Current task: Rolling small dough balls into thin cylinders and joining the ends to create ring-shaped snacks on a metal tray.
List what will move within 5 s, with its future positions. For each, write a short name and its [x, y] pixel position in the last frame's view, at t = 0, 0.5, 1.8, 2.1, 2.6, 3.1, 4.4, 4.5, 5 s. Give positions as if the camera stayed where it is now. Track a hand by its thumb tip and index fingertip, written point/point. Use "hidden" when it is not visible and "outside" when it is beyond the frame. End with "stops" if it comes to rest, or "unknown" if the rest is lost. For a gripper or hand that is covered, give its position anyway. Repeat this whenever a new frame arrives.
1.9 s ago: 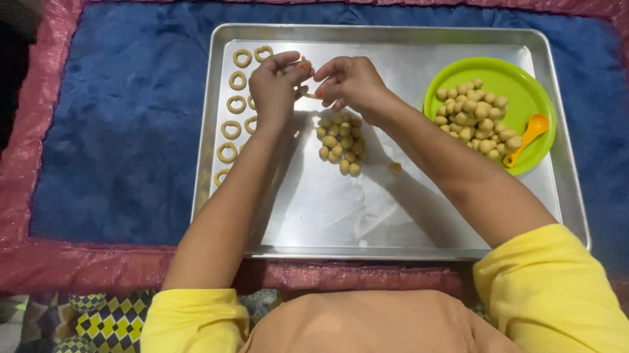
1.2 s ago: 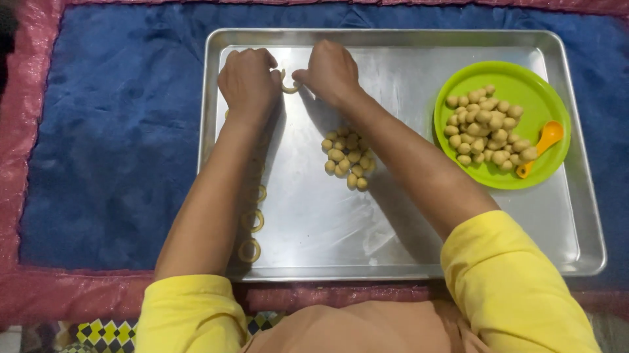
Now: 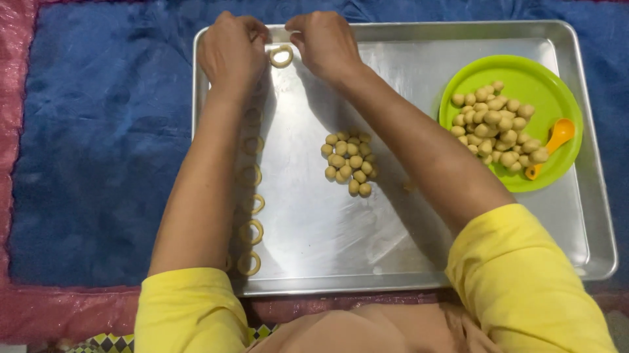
dough piece / strip / ring: [408, 185] [408, 185] hidden hidden hidden hidden hidden [363, 172] [355, 180]
small dough ball: [365, 137] [367, 134] [389, 156] [389, 156] hidden hidden hidden hidden hidden
left hand: [256, 36]/[260, 36] [267, 59]/[267, 46] [316, 114]/[335, 96] [319, 113]/[363, 95] [301, 125]/[372, 86] [303, 128]/[372, 87] [315, 125]/[378, 94] [309, 127]/[374, 92] [307, 129]/[378, 94]
right hand: [296, 37]/[291, 23] [365, 136]/[358, 126] [396, 211]/[388, 210] [390, 216]/[375, 207] [379, 175]/[374, 167] [386, 169]/[382, 158] [366, 217]/[360, 157] [365, 237]/[359, 168] [358, 257]/[347, 179]

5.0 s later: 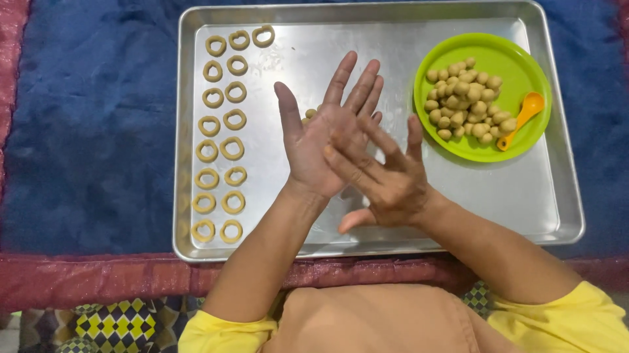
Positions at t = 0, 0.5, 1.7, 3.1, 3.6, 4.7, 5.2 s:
dough piece / strip / ring: [329, 149] [325, 143] [327, 135] [331, 165] hidden [332, 165] [348, 169]
left hand: [277, 93]/[354, 54] [273, 94]/[345, 59] [276, 97]/[352, 65] [291, 118]/[359, 99] [290, 124]/[367, 102] [290, 128]/[367, 105] [295, 125]/[368, 107]
right hand: [336, 230]/[324, 149] [323, 228]/[320, 147] [335, 220]/[322, 140] [346, 257]/[329, 171] [347, 248]/[334, 161] [345, 250]/[332, 162] [348, 230]/[343, 143]

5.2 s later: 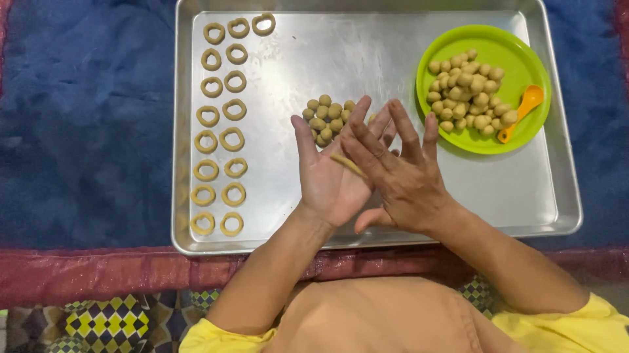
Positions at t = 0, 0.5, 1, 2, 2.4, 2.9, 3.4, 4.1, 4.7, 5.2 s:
dough piece / strip / ring: [349, 165] [339, 167] [329, 169] [347, 154] [362, 99] [298, 81] [250, 55] [244, 54] [257, 54] [257, 54]
left hand: [294, 118]/[370, 100] [292, 122]/[372, 100] [288, 121]/[369, 95] [300, 118]/[370, 98] [361, 110]/[364, 106] [302, 75]/[299, 71] [238, 46]/[233, 50] [226, 31]/[231, 36] [222, 20]/[219, 13] [258, 15]/outside
right hand: [348, 229]/[343, 138] [347, 241]/[334, 157] [345, 258]/[328, 171] [345, 165]/[341, 144] [358, 97]/[360, 92] [303, 118]/[300, 85] [266, 45]/[260, 48] [262, 36]/[260, 34] [274, 18]/[271, 8] [362, 128]/[360, 127]

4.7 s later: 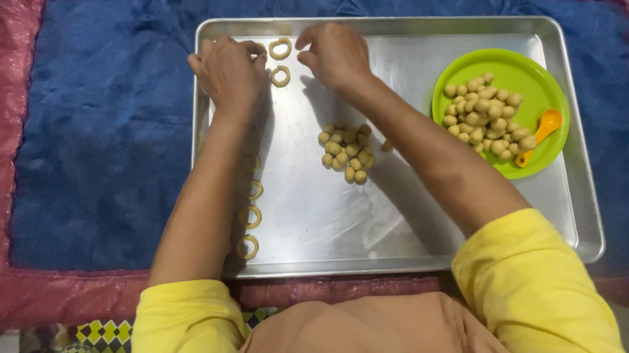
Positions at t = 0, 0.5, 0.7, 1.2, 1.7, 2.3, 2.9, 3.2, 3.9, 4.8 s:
small dough ball: [387, 145] hidden hidden hidden [373, 173] [366, 173] [374, 160] [389, 167] hidden [366, 175]
left hand: [259, 57]/[258, 51] [296, 52]/[295, 39] [326, 99]/[377, 82] [322, 130]/[395, 104] [320, 132]/[391, 102] [316, 130]/[391, 100] [320, 130]/[393, 104] [325, 129]/[399, 107] [320, 138]/[393, 104] [321, 135]/[394, 110]
right hand: [305, 55]/[303, 46] [384, 150]/[382, 150] [385, 145]/[388, 137] [382, 236]/[372, 153] [372, 235]/[372, 159] [379, 251]/[366, 181] [389, 228]/[374, 153] [406, 225]/[389, 156] [377, 251]/[365, 173] [376, 249]/[365, 174]

